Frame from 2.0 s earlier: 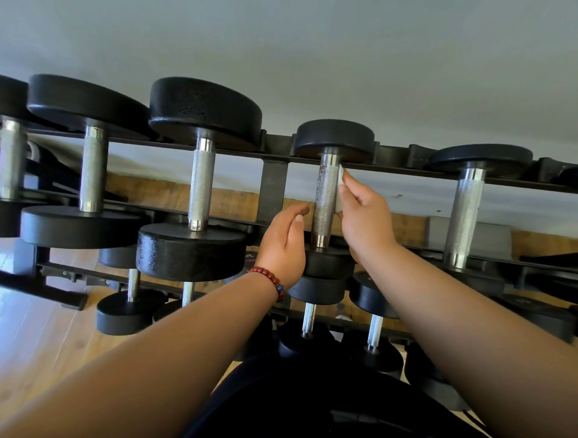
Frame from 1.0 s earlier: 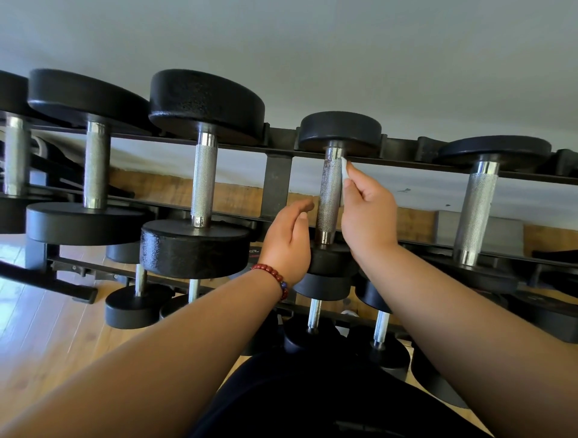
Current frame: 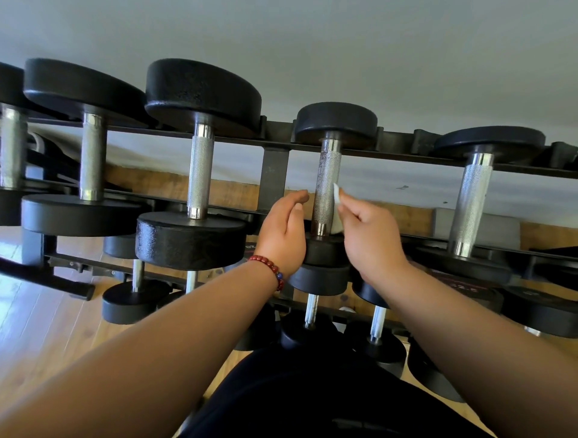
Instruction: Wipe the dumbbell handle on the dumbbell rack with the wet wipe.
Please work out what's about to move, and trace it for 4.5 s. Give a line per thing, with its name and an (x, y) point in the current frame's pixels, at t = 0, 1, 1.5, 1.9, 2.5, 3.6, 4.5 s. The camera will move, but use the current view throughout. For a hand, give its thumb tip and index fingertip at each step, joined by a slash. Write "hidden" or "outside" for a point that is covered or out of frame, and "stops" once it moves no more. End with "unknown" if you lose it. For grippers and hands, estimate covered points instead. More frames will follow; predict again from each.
white wet wipe: (337, 210) (340, 216) (324, 189) (289, 161) (307, 155) (311, 160) (313, 156)
left hand: (294, 204)/(308, 192) (293, 204)/(306, 190) (313, 174)/(320, 178) (287, 153)/(285, 158) (313, 150)/(323, 160) (312, 155)/(324, 162) (316, 151)/(328, 161)
right hand: (340, 202)/(333, 186) (341, 205)/(326, 203) (338, 179)/(327, 170) (322, 190)/(337, 165) (329, 197)/(337, 179) (329, 199)/(332, 185) (328, 199)/(334, 184)

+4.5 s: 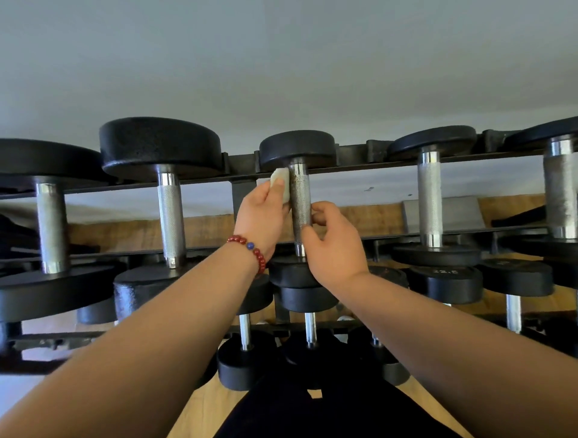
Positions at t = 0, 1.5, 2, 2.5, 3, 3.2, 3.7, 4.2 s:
white wet wipe: (280, 183) (281, 225) (286, 236) (280, 241) (262, 216) (285, 213) (286, 197) (285, 190)
left hand: (281, 178)/(295, 185) (275, 212)/(282, 238) (285, 226)/(295, 244) (276, 230)/(282, 253) (256, 206)/(263, 214) (285, 207)/(289, 211) (284, 185)/(298, 192) (283, 184)/(298, 195)
right hand: (302, 221)/(305, 205) (294, 249)/(296, 219) (292, 251)/(296, 221) (293, 251)/(298, 222) (296, 250)/(301, 225) (292, 252)/(304, 224) (297, 246)/(300, 215) (299, 245)/(303, 216)

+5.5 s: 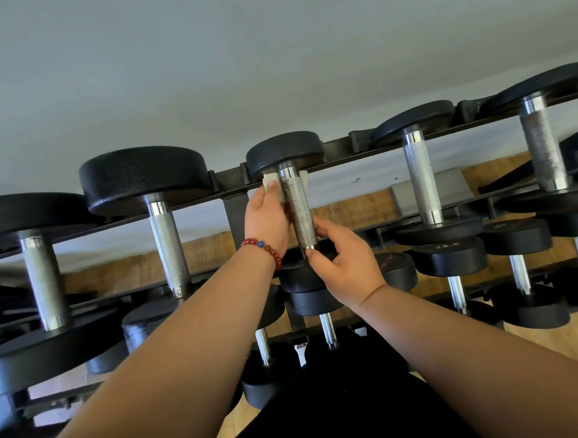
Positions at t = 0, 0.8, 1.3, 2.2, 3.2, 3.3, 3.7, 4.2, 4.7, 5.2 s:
white wet wipe: (275, 185) (286, 222) (287, 226) (287, 237) (287, 238) (290, 238) (271, 230) (302, 253) (302, 272) (293, 275)
left hand: (272, 183)/(287, 186) (288, 219)/(303, 217) (287, 230)/(303, 226) (283, 239)/(299, 234) (285, 240)/(301, 236) (289, 242)/(306, 236) (260, 228)/(281, 217) (302, 270)/(297, 241) (289, 278)/(277, 242) (277, 281)/(276, 254)
right hand: (308, 249)/(302, 220) (308, 248)/(302, 218) (308, 248)/(304, 217) (301, 258)/(307, 219) (301, 257)/(306, 219) (301, 257)/(305, 220) (302, 259)/(305, 221) (332, 253)/(323, 231) (329, 255)/(323, 222) (307, 282)/(300, 267)

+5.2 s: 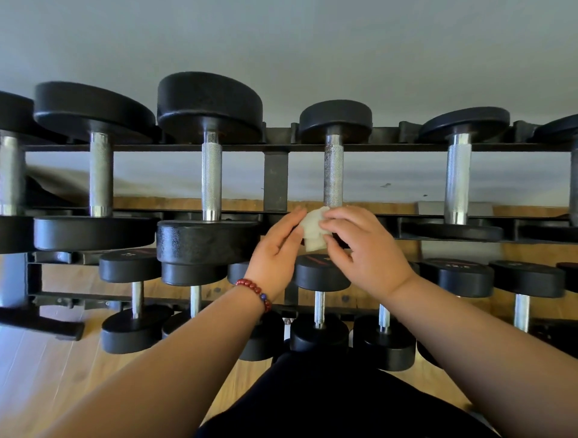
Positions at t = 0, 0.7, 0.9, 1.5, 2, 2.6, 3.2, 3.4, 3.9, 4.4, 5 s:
white wet wipe: (314, 228) (333, 225) (328, 224) (337, 226) (353, 223) (362, 218) (342, 235) (312, 216) (313, 223) (326, 231) (338, 194)
left hand: (298, 229)/(303, 207) (305, 220)/(322, 208) (311, 217)/(323, 204) (323, 215)/(330, 197) (321, 216)/(333, 198) (320, 216)/(332, 198) (294, 226)/(307, 210) (289, 226)/(307, 215) (289, 226)/(306, 215) (289, 225)/(309, 215) (303, 202)/(311, 184)
right hand: (326, 234)/(322, 223) (323, 251)/(325, 222) (333, 237)/(332, 218) (350, 246)/(344, 219) (355, 244)/(358, 217) (368, 230)/(371, 208) (366, 272)/(333, 245) (322, 249)/(303, 237) (336, 250)/(311, 241) (346, 255)/(321, 244) (361, 221)/(333, 199)

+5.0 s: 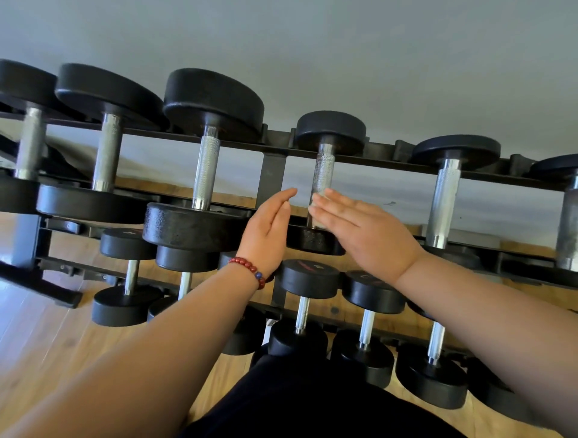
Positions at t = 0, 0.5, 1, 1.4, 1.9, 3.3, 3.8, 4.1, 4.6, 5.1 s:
white wet wipe: (319, 200) (344, 117) (341, 115) (339, 113) (352, 129) hidden (325, 122) (324, 124) (315, 136) (305, 149)
left hand: (284, 203)/(295, 187) (307, 132)/(308, 108) (309, 128)/(310, 105) (309, 128)/(313, 105) (308, 129)/(313, 106) (338, 109)/(339, 87) (327, 110)/(321, 98) (334, 117)/(313, 93) (321, 116)/(308, 92) (307, 145)/(301, 102)
right hand: (338, 230)/(313, 205) (354, 156)/(338, 124) (331, 132)/(322, 112) (345, 120)/(342, 97) (351, 137)/(359, 113) (355, 119)/(348, 98) (353, 127)/(346, 106) (352, 127)/(347, 107) (349, 131)/(356, 108) (340, 146)/(359, 113)

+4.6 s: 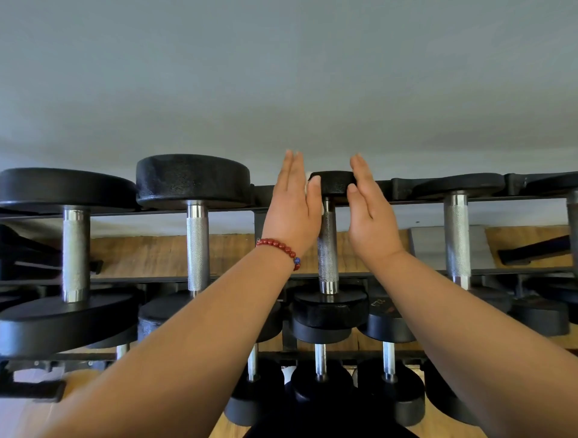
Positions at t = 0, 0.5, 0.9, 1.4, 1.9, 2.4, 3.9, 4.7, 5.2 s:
white wet wipe: (314, 198) (307, 214) (319, 221) (387, 277) (458, 293) (443, 251) (446, 210) (446, 210) (442, 204)
left hand: (318, 178)/(296, 151) (308, 209)/(293, 165) (311, 254)/(324, 205) (381, 284)/(394, 236) (461, 294)/(455, 246) (457, 250)/(439, 212) (454, 206)/(459, 213) (462, 213)/(454, 203) (446, 209)/(445, 207)
right hand: (350, 187)/(351, 160) (344, 205)/(357, 167) (358, 252)/(361, 211) (438, 291)/(437, 251) (486, 299)/(483, 256) (486, 268)/(482, 234) (473, 270)/(469, 232) (485, 273)/(468, 232) (484, 273)/(469, 233)

